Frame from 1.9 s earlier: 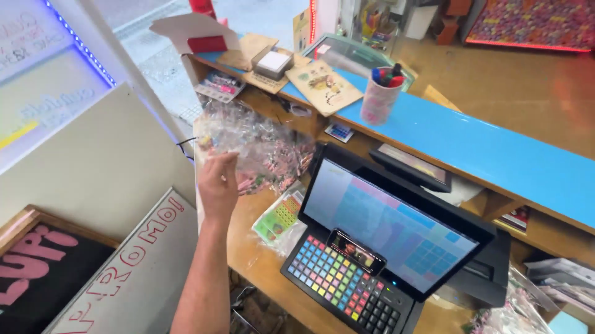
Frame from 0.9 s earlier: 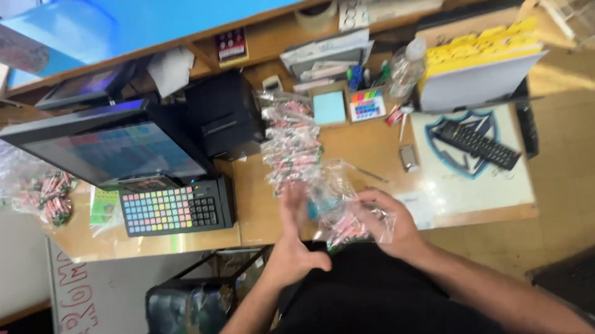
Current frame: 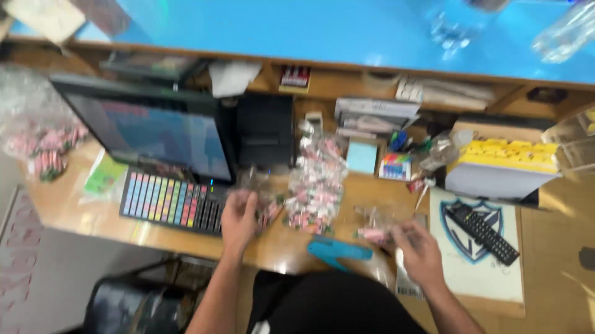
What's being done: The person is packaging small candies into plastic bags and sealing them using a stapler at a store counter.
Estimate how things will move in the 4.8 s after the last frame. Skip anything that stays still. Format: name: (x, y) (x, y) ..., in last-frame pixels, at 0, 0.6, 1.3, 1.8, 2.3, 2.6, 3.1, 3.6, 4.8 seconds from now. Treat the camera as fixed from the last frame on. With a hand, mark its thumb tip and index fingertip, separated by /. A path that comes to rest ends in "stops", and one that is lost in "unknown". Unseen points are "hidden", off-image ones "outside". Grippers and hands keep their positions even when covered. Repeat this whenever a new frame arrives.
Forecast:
clear bag of pink candies: (377, 230) (365, 232) (362, 214) (354, 215) (355, 211) (350, 209) (351, 212) (363, 203) (350, 217)
clear bag of pink candies: (264, 204) (259, 192) stops
left hand: (252, 191)/(249, 192) (367, 242)/(350, 216) (344, 197)/(348, 195) (336, 198)/(340, 193) (334, 200)/(336, 191) (328, 199)/(338, 194) (332, 201)/(340, 196) (356, 208)/(351, 191) (340, 217)/(340, 212)
right hand: (398, 225)/(396, 223) (366, 218)/(365, 211) (390, 196)/(386, 192) (384, 198)/(381, 195) (382, 196)/(379, 191) (388, 195)/(379, 190) (377, 200)/(374, 191) (380, 209)/(375, 197) outside

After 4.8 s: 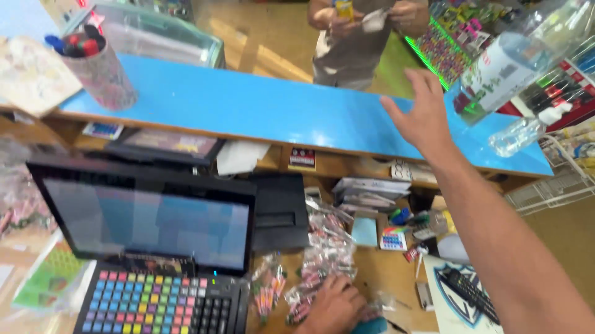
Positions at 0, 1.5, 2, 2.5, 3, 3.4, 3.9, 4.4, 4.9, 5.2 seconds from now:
clear bag of pink candies: (377, 306) (374, 312) (367, 311) (360, 298) (383, 327) (376, 333) outside outside outside outside
blue stapler: (372, 327) (372, 327) (372, 327) outside (430, 328) (398, 325) (401, 328) (395, 330) (400, 310) (380, 318)
pale banknote: hidden (464, 331) (444, 314) (447, 302) stops
left hand: (367, 308)/(363, 301) (388, 313)/(381, 310) (383, 309)/(374, 306) (372, 303)/(363, 299) (384, 321)/(374, 317) (381, 325)/(380, 321) (385, 327)/(384, 324) (386, 326)/(386, 321) (368, 328)/(360, 315) (365, 324)/(363, 319)
right hand: (385, 101)/(406, 71) (472, 322)/(483, 323) (456, 301)/(473, 288) outside/(364, 325) outside/(427, 316) (417, 332)/(405, 313) (420, 333)/(404, 312) outside/(413, 316) (415, 321)/(410, 297) (402, 331)/(387, 306)

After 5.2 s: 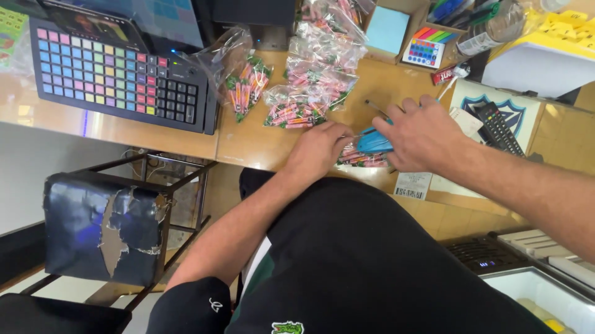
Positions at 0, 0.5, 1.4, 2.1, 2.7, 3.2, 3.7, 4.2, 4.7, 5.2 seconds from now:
clear bag of pink candies: (359, 156) (365, 151) (386, 75) stops
clear bag of pink candies: (242, 82) (242, 82) (242, 82) (240, 77) (366, 149) (350, 146) (352, 142) (352, 143) (354, 140) (349, 145)
blue stapler: (376, 141) (390, 136) (377, 159) (387, 124) (395, 116) stops
left hand: (351, 140)/(352, 135) (348, 137)/(349, 132) (345, 50)/(346, 37) (217, 96)/(217, 81) (371, 147)/(365, 138) (357, 137)/(362, 128) (344, 112)/(354, 105) (339, 124)/(349, 122) (350, 134)/(345, 101) (335, 136)/(342, 137)
right hand: (393, 154)/(385, 126) (399, 154)/(411, 124) (382, 177)/(397, 146) (366, 142)/(379, 109) (398, 139)/(391, 135) (401, 130)/(396, 129) (391, 135)/(390, 123) (399, 131)/(394, 123) (396, 141)/(405, 108) (394, 146)/(385, 136)

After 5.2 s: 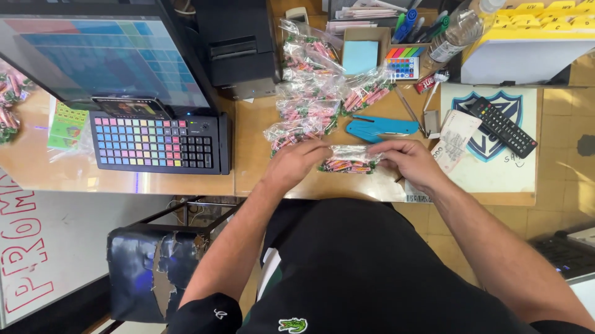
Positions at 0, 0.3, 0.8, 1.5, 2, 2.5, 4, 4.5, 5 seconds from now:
clear bag of pink candies: hidden hidden hidden hidden hidden hidden hidden outside (119, 157)
blue stapler: (380, 127) (380, 127) (370, 129) (377, 155) (388, 139) (363, 152) (391, 145) stops
left hand: (322, 154)/(329, 153) (329, 165)/(336, 148) (341, 157)/(337, 151) (350, 157)/(347, 154) (331, 156)/(331, 150) (335, 156)/(335, 148) (22, 168)/(24, 167) outside outside
right hand: (380, 153)/(370, 145) (373, 158)/(366, 147) (378, 158)/(377, 115) (393, 165)/(378, 146) (393, 147)/(398, 129) (370, 162)/(373, 144) unknown

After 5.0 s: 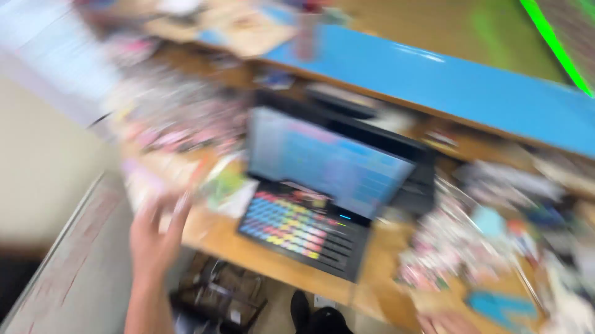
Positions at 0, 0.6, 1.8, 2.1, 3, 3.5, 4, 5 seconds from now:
clear bag of pink candies: (273, 236) outside (459, 323) (459, 328) (451, 322) (456, 327) (444, 326) (440, 325)
left hand: (186, 201)/(186, 200) outside (456, 303)/(452, 295) (447, 297)/(447, 290) (441, 302)/(439, 292) (455, 320)/(438, 287) (443, 323)/(433, 289) (412, 318)/(421, 314)
right hand: outside/(411, 325) outside (493, 306)/(487, 297) (497, 306)/(491, 300) (482, 313)/(480, 296) (490, 324)/(484, 309) (473, 319)/(466, 311) (466, 327)/(463, 319)

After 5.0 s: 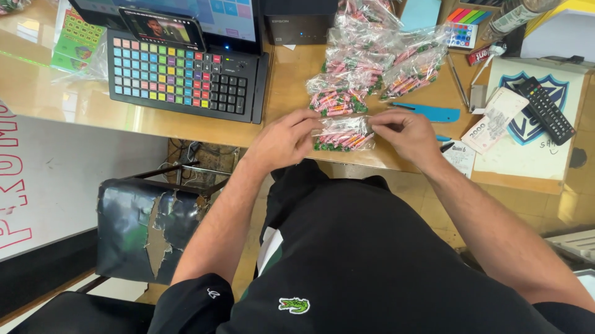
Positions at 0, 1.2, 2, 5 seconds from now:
clear bag of pink candies: (343, 134) (357, 142) (348, 140) hidden
blue stapler: (428, 113) (392, 123) (397, 125) (401, 138)
left hand: (310, 132)/(321, 127) (356, 130)/(351, 128) (336, 132)/(335, 125) outside
right hand: (373, 131)/(370, 123) (395, 137)/(389, 109) (391, 137)/(393, 113) (369, 142)/(376, 122)

